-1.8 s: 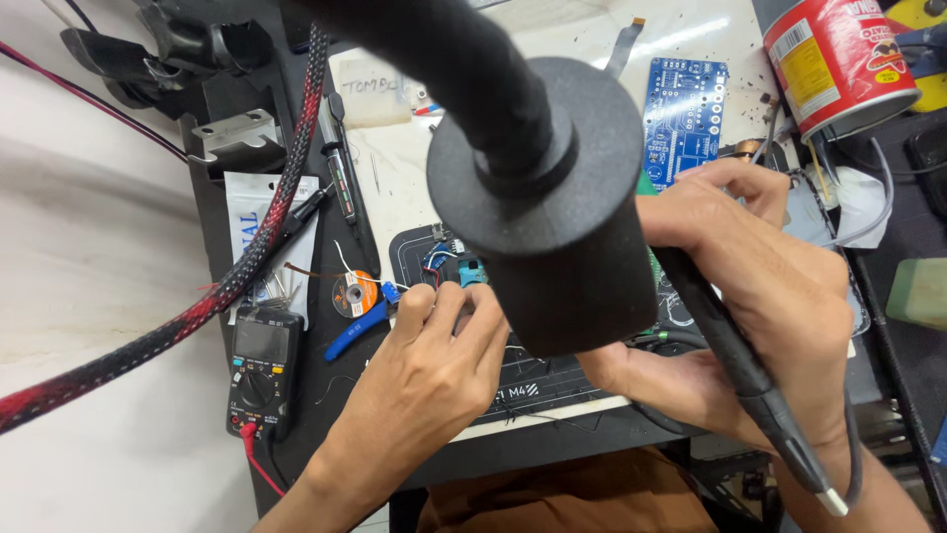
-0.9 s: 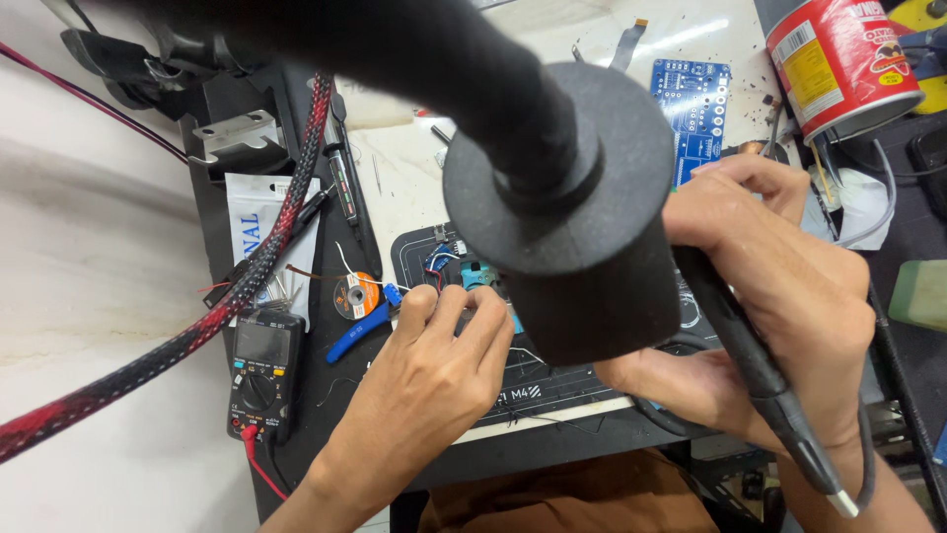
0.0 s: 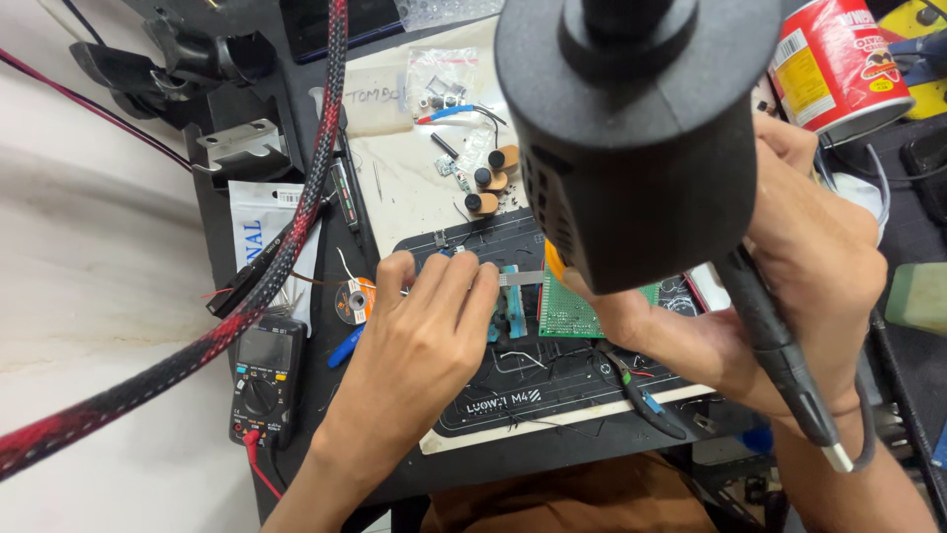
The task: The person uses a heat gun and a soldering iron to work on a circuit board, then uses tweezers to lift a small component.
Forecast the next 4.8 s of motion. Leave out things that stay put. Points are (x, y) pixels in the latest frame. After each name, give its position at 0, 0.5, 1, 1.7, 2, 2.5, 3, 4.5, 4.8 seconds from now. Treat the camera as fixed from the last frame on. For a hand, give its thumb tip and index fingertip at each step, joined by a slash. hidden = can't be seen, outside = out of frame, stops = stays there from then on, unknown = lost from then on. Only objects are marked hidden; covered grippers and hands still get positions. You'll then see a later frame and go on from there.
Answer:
black heat gun with orange collar: (648, 155) (638, 128) (624, 135) (602, 133) (599, 130) (598, 127) (582, 134) (601, 125) (601, 125)
soldering iron with green grip: (747, 289) (739, 267) (736, 271) (729, 267) (728, 267) (730, 262) (723, 266) (739, 251) (738, 251)
metal tweezers: (511, 278) (512, 283) (515, 293) (518, 294) stops
green circuit board: (577, 303) (590, 297) (603, 291) (617, 284) stops
left hand: (468, 314)/(482, 267) (458, 318)/(479, 306) (472, 323)/(481, 319) (477, 333)/(485, 326) (467, 339)/(485, 315) (500, 321)/(487, 329) (500, 320)/(486, 327) (505, 321)/(490, 322) (503, 323)/(492, 321)
right hand: (582, 255)/(639, 196) (578, 256)/(634, 170) (572, 252)/(628, 164) (561, 255)/(621, 167) (561, 255)/(626, 173) (562, 262)/(627, 169) (559, 261)/(620, 183) (579, 254)/(635, 169) (583, 253)/(640, 168)

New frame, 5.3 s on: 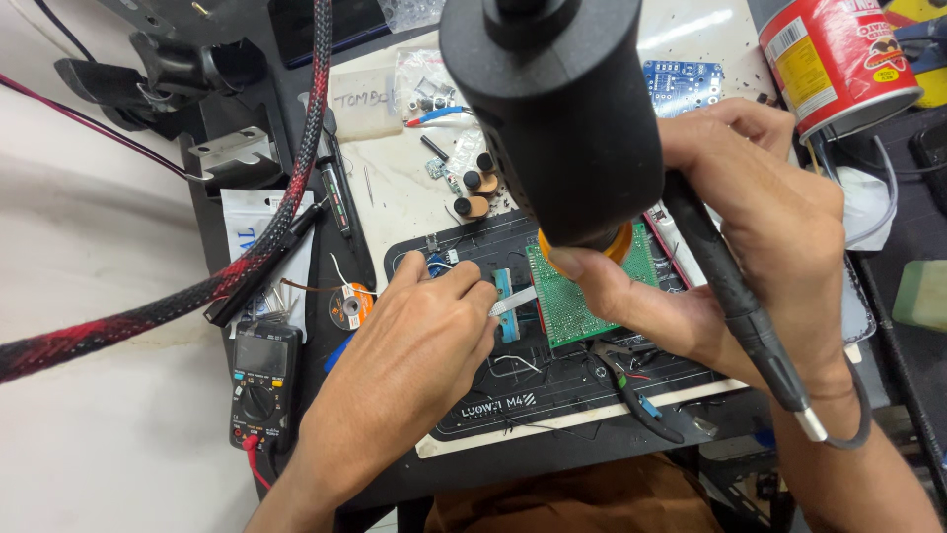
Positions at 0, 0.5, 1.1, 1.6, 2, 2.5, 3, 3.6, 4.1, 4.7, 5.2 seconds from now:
black heat gun with orange collar: (567, 130) (565, 131) (514, 149) (494, 155) (502, 149) (515, 149) (538, 139) (551, 138) (575, 135) (578, 130) (545, 129)
soldering iron with green grip: (709, 255) (709, 255) (681, 264) (670, 269) (668, 267) (671, 270) (690, 268) (700, 271) (716, 273) (718, 271) (690, 271)
left hand: (492, 326)/(481, 321) (494, 324)/(482, 319) (492, 326)/(479, 324) (493, 324)/(477, 325) (490, 327)/(475, 331) (492, 328)/(476, 336) (490, 327)/(475, 334) (487, 331)/(474, 335) (472, 349)/(489, 341) (474, 356)/(488, 347) (498, 329)/(481, 334)
right hand: (559, 260)/(609, 170) (556, 258)/(608, 167) (536, 265)/(581, 158) (521, 271)/(563, 157) (512, 275)/(564, 161) (521, 272)/(569, 172) (531, 274)/(584, 176) (542, 271)/(593, 190) (550, 272)/(606, 198) (552, 267)/(610, 196) (531, 262)/(580, 188)

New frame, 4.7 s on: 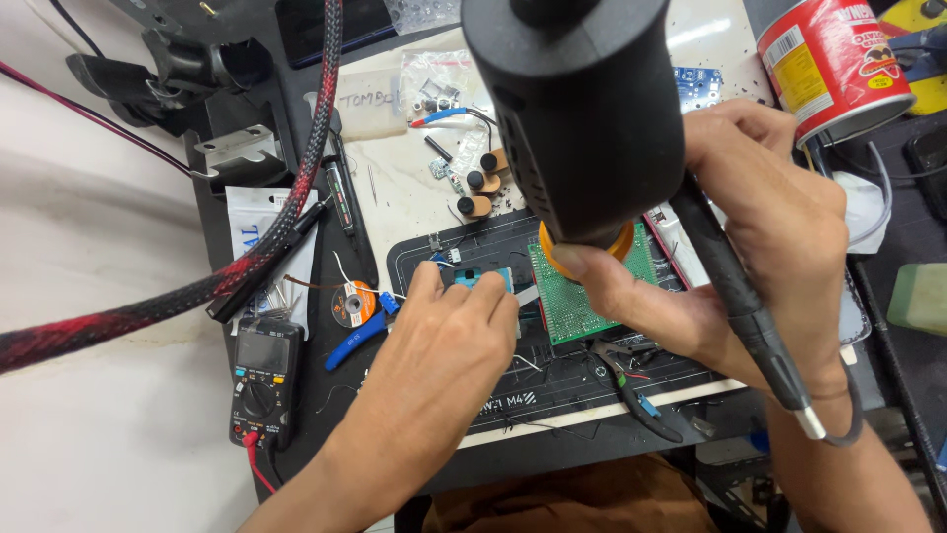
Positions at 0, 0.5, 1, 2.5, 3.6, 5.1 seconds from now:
black heat gun with orange collar: (587, 121) (556, 119) (558, 115) (376, 150) (328, 178) (307, 171)
soldering iron with green grip: (722, 259) (696, 258) (698, 258) (785, 272) (653, 390) (656, 388)
metal tweezers: (522, 298) (509, 302) (505, 302) hidden (498, 319) (498, 319)
left hand: (477, 348)/(491, 340) (501, 322)/(484, 327) (502, 326)/(486, 318) (506, 262)/(463, 214) (476, 277)/(432, 229) (466, 270)/(421, 232)
right hand: (559, 256)/(617, 186) (540, 250)/(589, 176) (529, 254)/(590, 175) (712, 251)/(709, 146) (603, 367)/(609, 344) (611, 361)/(619, 337)

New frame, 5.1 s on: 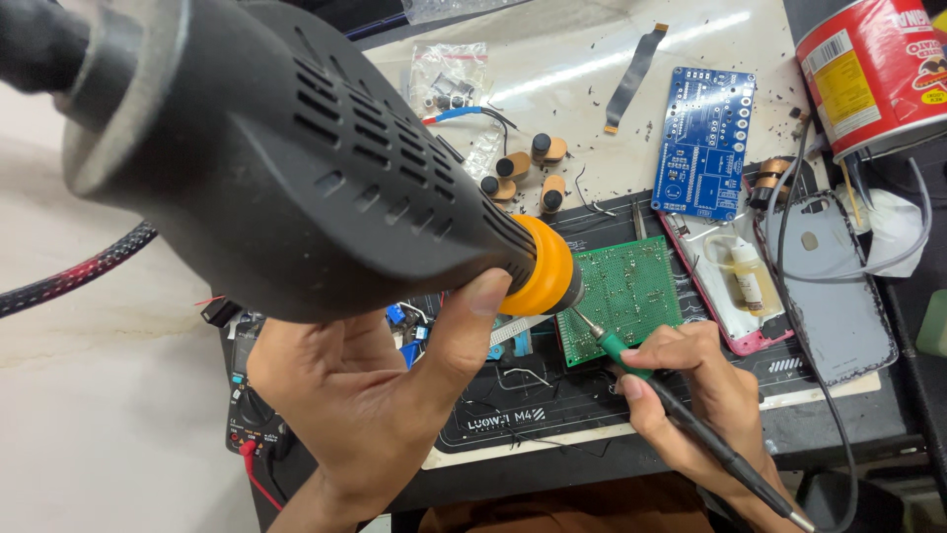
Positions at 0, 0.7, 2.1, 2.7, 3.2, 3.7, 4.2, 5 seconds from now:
black heat gun with orange collar: (318, 178) (315, 179) (328, 192) (329, 200) (343, 199) (329, 190) (330, 188) (352, 184)
soldering iron with green grip: (675, 412) (722, 389) (741, 381) (693, 411) (690, 413) (690, 412) (697, 417) (700, 411)
left hand: (488, 292)/(440, 249) (483, 290)/(436, 247) (497, 293)/(453, 244) (498, 296)/(465, 253) (500, 297)/(466, 249) (494, 295)/(456, 248) (494, 293)/(456, 246) (500, 290)/(452, 234)
right hand: (627, 379)/(638, 356) (683, 364)/(715, 340) (712, 358)/(724, 326) (671, 390)/(669, 366) (668, 390)/(666, 368) (671, 388)/(668, 365) (675, 391)/(672, 368) (679, 387)/(678, 366)

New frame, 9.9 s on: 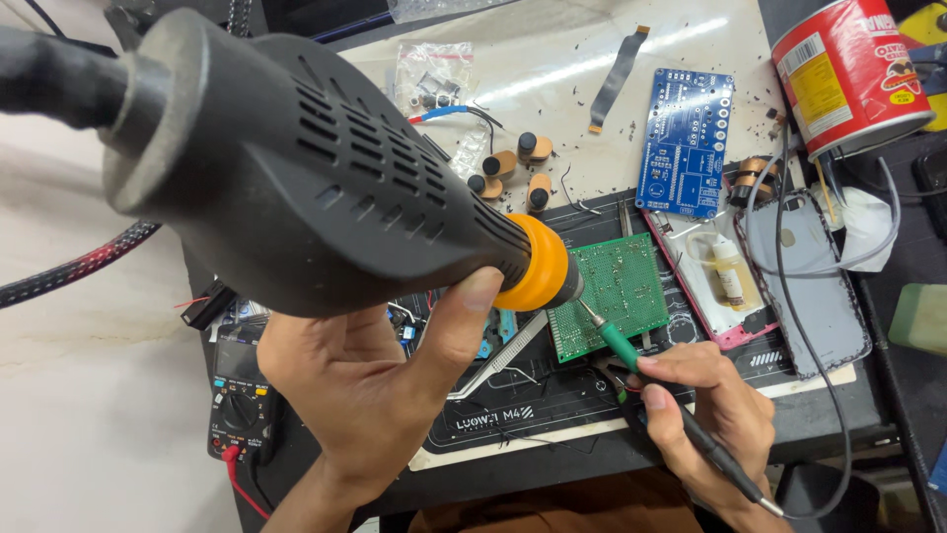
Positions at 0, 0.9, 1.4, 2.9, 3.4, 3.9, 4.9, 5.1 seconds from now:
black heat gun with orange collar: (329, 181) (335, 177) (383, 185) (448, 197) (448, 194) (449, 196) (459, 190) (448, 216)
soldering iron with green grip: (675, 409) (697, 416) (755, 301) (650, 269) (642, 265) (645, 267) (658, 259) (646, 265)
metal tweezers: (505, 354) (505, 354) (505, 354) (500, 341) (512, 338) (517, 336) (519, 340) (500, 355)
left hand: (480, 285)/(432, 239) (479, 285)/(434, 229) (508, 282)/(470, 238) (502, 362)/(489, 335) (503, 373)/(497, 345) (506, 361)/(496, 350) (518, 382)/(510, 332) (530, 385)/(483, 316)
right hand: (653, 385)/(654, 363) (682, 381)/(686, 363) (584, 340)/(655, 206) (515, 298)/(560, 193) (514, 295)/(559, 191) (516, 293)/(557, 193) (534, 279)/(573, 189) (521, 290)/(557, 190)

